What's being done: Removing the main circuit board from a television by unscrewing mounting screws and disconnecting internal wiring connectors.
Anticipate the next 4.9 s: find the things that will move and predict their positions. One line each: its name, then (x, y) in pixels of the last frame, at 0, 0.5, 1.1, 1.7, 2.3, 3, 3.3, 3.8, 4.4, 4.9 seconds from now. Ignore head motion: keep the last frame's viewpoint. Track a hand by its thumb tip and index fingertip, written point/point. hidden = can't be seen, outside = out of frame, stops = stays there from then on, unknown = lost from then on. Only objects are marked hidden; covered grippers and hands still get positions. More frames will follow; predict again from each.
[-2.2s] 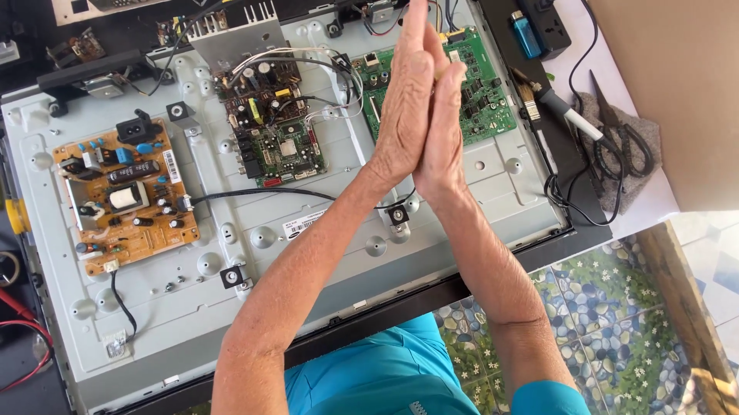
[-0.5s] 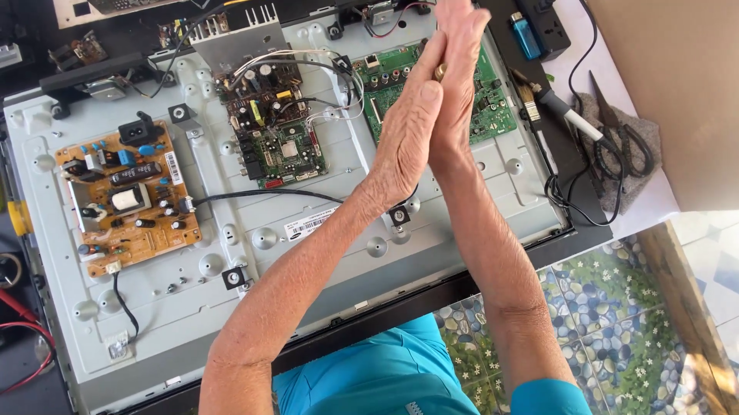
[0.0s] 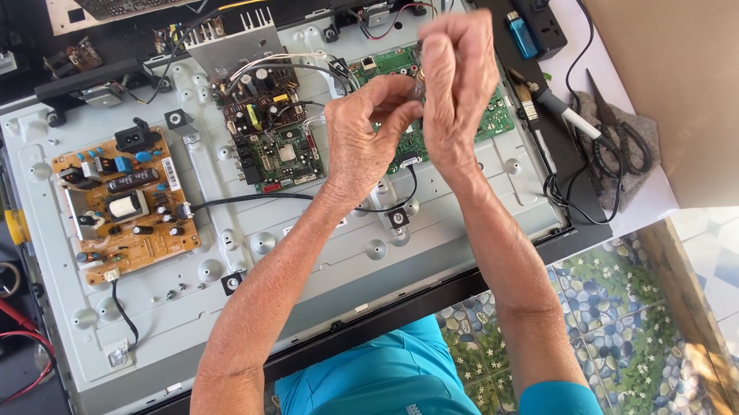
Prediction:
clear-handled tester screwdriver: (418, 90) (423, 111) (416, 129) (472, 124) (469, 124) (414, 185) (514, 111) (507, 19) (508, 20) outside
left hand: (422, 102)/(416, 96) (388, 152)/(394, 135) (390, 146)/(379, 148) (347, 142)/(350, 153) (329, 178)/(345, 168) (411, 167)/(412, 165) (423, 191)/(412, 151) (383, 207)/(378, 203) (375, 211)/(373, 210) (378, 213)/(377, 210)
right hand: (440, 46)/(425, 40) (419, 95)/(426, 66) (421, 111)/(429, 102) (526, 125)/(540, 115) (524, 118)/(537, 101) (417, 207)/(433, 181) (545, 119)/(526, 113) (531, 3)/(529, 8) (529, 3)/(525, 11) outside

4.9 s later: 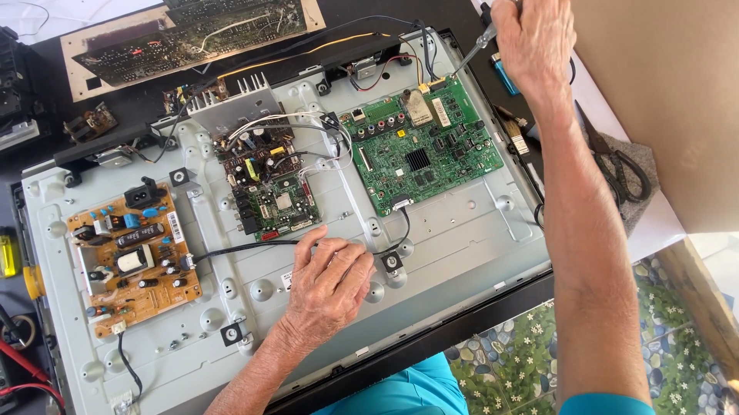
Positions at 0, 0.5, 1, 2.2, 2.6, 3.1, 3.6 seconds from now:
clear-handled tester screwdriver: (482, 41) (461, 43) (485, 19) (471, 7) (468, 22) hidden hidden
left hand: (368, 261)/(368, 258) (409, 119)/(406, 93) (479, 48)/(485, 38) (466, 38)/(475, 44) (469, 46)/(473, 52) (455, 42)/(467, 50) (474, 36)/(477, 33)
right hand: (510, 1)/outside outside (485, 3)/(485, 9) (478, 6)/outside outside outside outside/(492, 4)

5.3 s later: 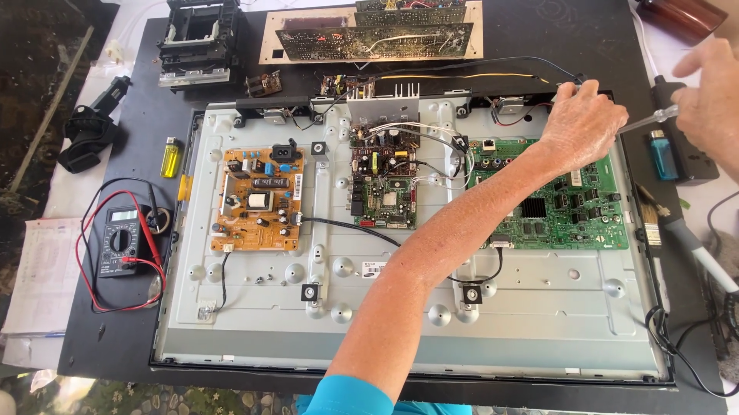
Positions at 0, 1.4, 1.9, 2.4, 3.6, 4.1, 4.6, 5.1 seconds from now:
clear-handled tester screwdriver: (656, 116) (640, 120) (695, 161) outside (617, 286) (696, 324) (686, 324) (686, 321)
left hand: (598, 124)/(601, 140) (604, 135)/(607, 132) (617, 121)/(620, 110) (505, 178)/(495, 191) (581, 252)/(579, 253) (517, 250)/(549, 240) (432, 248)/(417, 233) (432, 230)/(424, 226)
right hand: (685, 84)/(671, 82) (661, 98)/(649, 104) unknown

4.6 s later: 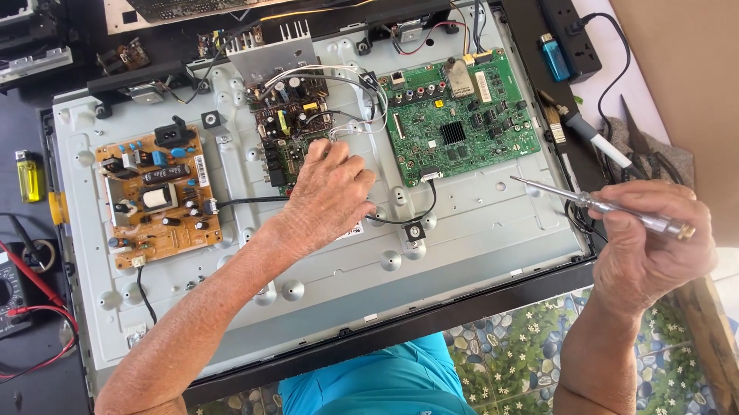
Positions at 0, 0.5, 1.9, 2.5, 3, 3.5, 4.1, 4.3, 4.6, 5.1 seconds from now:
clear-handled tester screwdriver: (600, 205) (600, 203) (622, 176) (590, 126) (587, 128) (587, 114) (593, 93) stops
left hand: (370, 201)/(350, 189) (366, 183)/(357, 181) (336, 167)/(344, 181) (357, 159)/(367, 171) (368, 161)/(373, 174) (449, 158)/(445, 150) (553, 113)/(577, 106) (573, 102)/(575, 112) (574, 98)/(567, 112) (572, 99)/(565, 112)
right hand: (611, 203)/(634, 199) (614, 199)/(631, 194) (639, 167)/(646, 169) (596, 111)/(609, 116) (592, 113)/(603, 117) (597, 90)/(606, 98) (592, 81)/(600, 85) (600, 79)/(602, 85) (595, 80)/(600, 85) (587, 80)/(597, 85)

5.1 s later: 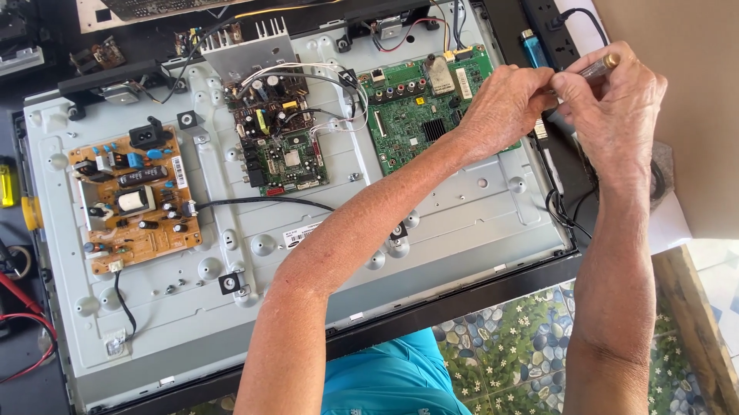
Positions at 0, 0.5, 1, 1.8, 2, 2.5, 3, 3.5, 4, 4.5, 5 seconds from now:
clear-handled tester screwdriver: (566, 83) (560, 84) (561, 84) (561, 83) (564, 79) (562, 80) (554, 84) (556, 83) (555, 82) (544, 89) (547, 91)
left hand: (548, 93)/(542, 106) (552, 108)/(551, 91) (560, 105)/(560, 84) (551, 101)/(555, 86) (551, 99)/(549, 99) (543, 94)/(547, 97) (549, 106)/(535, 93) (552, 104)/(534, 93) (536, 100)/(529, 103) (500, 107)/(512, 109) (510, 113)/(510, 121)
right hand: (561, 74)/(571, 78) (585, 63)/(587, 51) (597, 55)/(589, 48) (594, 49)/(587, 36) (606, 63)/(605, 27) (587, 50)/(593, 39) (573, 55)/(600, 54) (576, 52)/(586, 45) (588, 50)/(605, 27) (572, 59)/(589, 46) (571, 56)/(590, 51)

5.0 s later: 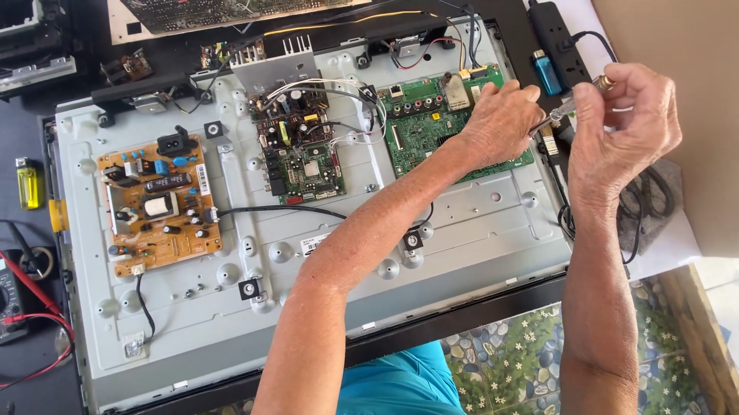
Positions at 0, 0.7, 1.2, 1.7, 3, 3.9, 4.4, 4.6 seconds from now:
clear-handled tester screwdriver: (562, 110) (561, 111) (563, 109) (557, 109) (567, 104) (632, 171) (527, 191) (516, 191)
left hand: (522, 129)/(522, 137) (526, 125)/(532, 127) (523, 124)/(523, 133) (527, 129)/(527, 128) (530, 131)/(530, 126) (538, 104)/(532, 114) (374, 153)/(372, 182) (363, 179)/(371, 178)
right hand: (586, 77)/(605, 73) (594, 71)/(612, 79) (602, 87)/(599, 76) (588, 75)/(583, 72) (599, 77)/(604, 69) (705, 148)/(702, 141) (563, 179)/(575, 173) (541, 182)/(546, 176)

